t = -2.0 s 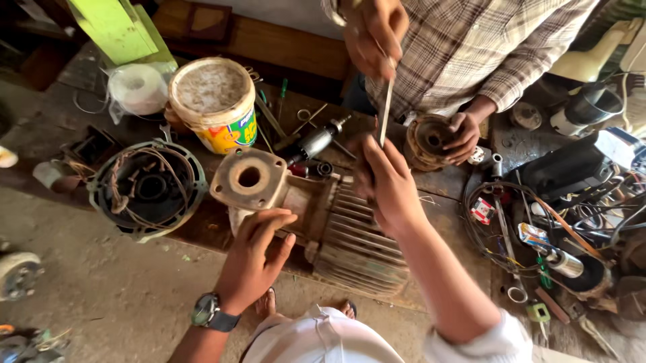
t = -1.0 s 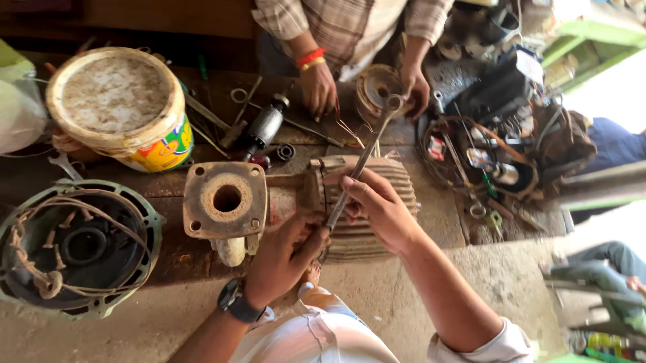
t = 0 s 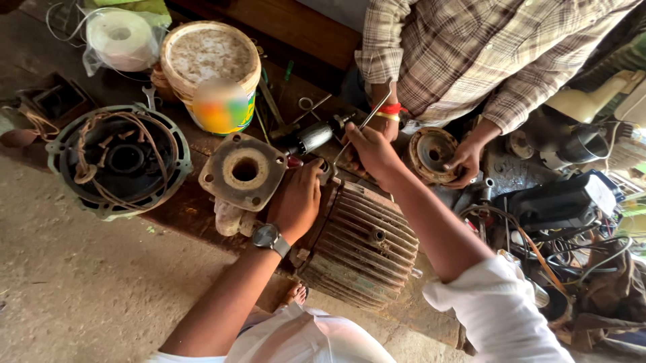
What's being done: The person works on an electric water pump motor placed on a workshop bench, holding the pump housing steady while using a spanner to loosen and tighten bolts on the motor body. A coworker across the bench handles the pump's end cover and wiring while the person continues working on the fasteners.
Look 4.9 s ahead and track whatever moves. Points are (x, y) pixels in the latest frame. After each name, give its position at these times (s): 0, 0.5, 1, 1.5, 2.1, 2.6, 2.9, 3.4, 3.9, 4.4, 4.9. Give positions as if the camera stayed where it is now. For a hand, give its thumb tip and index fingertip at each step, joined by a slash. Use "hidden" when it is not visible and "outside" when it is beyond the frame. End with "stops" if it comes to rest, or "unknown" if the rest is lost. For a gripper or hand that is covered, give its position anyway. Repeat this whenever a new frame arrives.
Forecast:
steel ring spanner: (360, 128) (359, 133) (342, 167) (368, 142) (370, 145) (371, 143) (366, 149) (336, 183) (373, 139) (374, 142) (373, 169)
left hand: (319, 181)/(321, 160) (329, 180)/(332, 161) (330, 186)/(330, 160) (332, 190)/(333, 164) (330, 187)/(331, 162) (333, 187)/(335, 162) (337, 186)/(336, 161) (340, 185)/(330, 155) (336, 183)/(332, 151) (339, 183)/(337, 155) (340, 180)/(339, 157)
right hand: (350, 122)/(346, 142) (346, 131)/(345, 150) (333, 183)/(330, 174) (358, 141)/(355, 155) (354, 153)/(352, 157) (359, 139)/(354, 154) (350, 161)/(351, 158) (337, 185)/(334, 171) (367, 134)/(362, 147) (364, 138)/(360, 151) (357, 170)/(358, 167)

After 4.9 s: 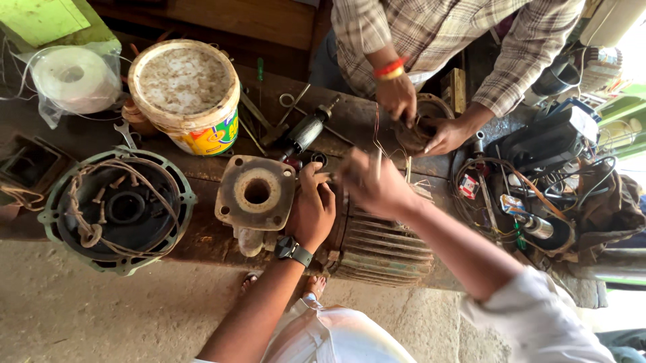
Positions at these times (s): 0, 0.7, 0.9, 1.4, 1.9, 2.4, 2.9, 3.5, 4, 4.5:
steel ring spanner: (357, 169) (350, 131) (350, 134) (348, 122) (349, 180) (348, 131) (333, 207) (348, 117) (338, 118) (335, 189)
right hand: (342, 174)/(342, 170) (339, 125)/(338, 140) (337, 128)/(337, 144) (335, 123)/(341, 140) (335, 181)/(335, 170) (335, 123)/(337, 143) (329, 208)/(333, 195) (339, 113)/(340, 130) (329, 119)/(335, 131) (338, 195)/(333, 180)

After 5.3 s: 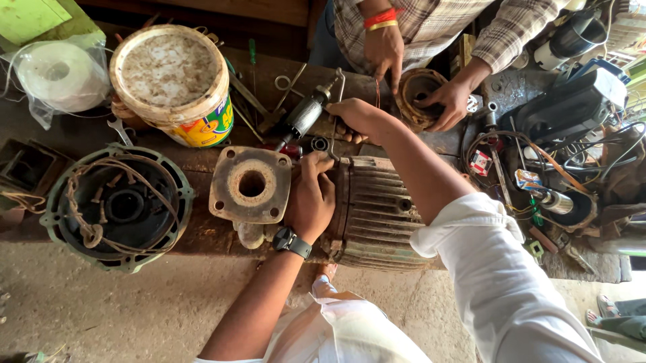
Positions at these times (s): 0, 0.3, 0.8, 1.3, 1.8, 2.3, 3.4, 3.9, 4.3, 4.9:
steel ring spanner: (336, 110) (345, 106) (314, 187) (346, 108) (345, 155) (328, 131) (339, 104) (326, 163) (351, 101) (328, 197)
left hand: (323, 177)/(321, 156) (324, 173)/(322, 153) (332, 175)/(316, 154) (324, 173)/(318, 153) (327, 175)/(323, 158) (320, 171)/(308, 145) (324, 171)/(323, 150) (325, 171)/(310, 144) (323, 171)/(320, 146) (330, 175)/(318, 145)
right hand: (325, 105)/(329, 124) (330, 117)/(337, 120) (323, 185)/(321, 181) (338, 100)/(338, 115) (341, 164)/(335, 154) (324, 150)/(328, 134) (329, 111)/(337, 110) (322, 167)/(323, 157) (346, 92)/(347, 109) (329, 202)/(331, 189)

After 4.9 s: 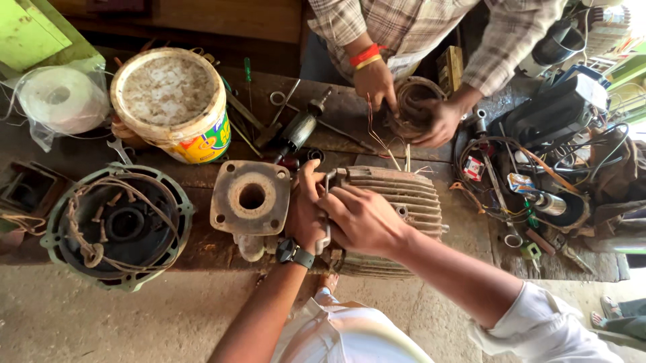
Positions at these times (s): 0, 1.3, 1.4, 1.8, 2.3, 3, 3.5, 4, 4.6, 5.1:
steel ring spanner: (326, 210) (331, 120) (336, 113) (326, 162) (339, 116) (342, 138) (381, 134) (506, 269) (476, 304) (443, 325)
left hand: (327, 187)/(314, 159) (322, 187)/(322, 169) (322, 188)/(318, 164) (321, 185)/(316, 164) (323, 187)/(324, 172) (325, 186)/(323, 164) (334, 224)/(336, 206) (323, 249)/(316, 251) (322, 242)/(308, 237) (323, 238)/(315, 242)
right hand: (327, 215)/(328, 202) (320, 104)/(325, 120) (323, 108)/(329, 115) (321, 173)/(333, 166) (330, 106)/(333, 123) (337, 138)/(340, 132) (362, 134)/(363, 132) outside/(502, 269) (471, 313)/(465, 305) (444, 335)/(437, 323)

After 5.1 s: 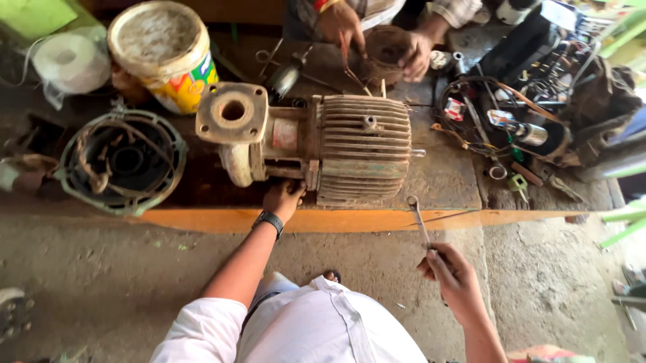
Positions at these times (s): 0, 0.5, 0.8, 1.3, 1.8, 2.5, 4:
steel ring spanner: (429, 247) (325, 233) (316, 225) (316, 218) (316, 229) (317, 223) (316, 231)
left hand: (310, 177)/(303, 184) (309, 195)/(314, 190) (307, 207)/(313, 191) (313, 210)/(318, 198) (312, 208)/(322, 202) stops
right hand: (430, 255)/(424, 247) (327, 242)/(330, 235) (315, 228)/(320, 229) (310, 230)/(318, 232) (308, 227)/(315, 227) (313, 233)/(319, 233) (311, 233)/(317, 233)

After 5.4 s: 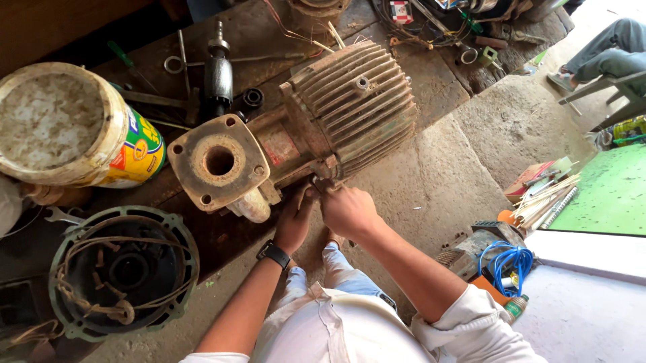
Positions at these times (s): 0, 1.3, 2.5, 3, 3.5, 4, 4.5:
steel ring spanner: (326, 190) (327, 200) (324, 202) stops
right hand: (328, 204)/(331, 206) (332, 210)/(337, 215) (324, 212)/(328, 214) (325, 212)/(333, 215) (318, 207)/(328, 208) (324, 206)/(334, 212) (314, 204)/(322, 204)

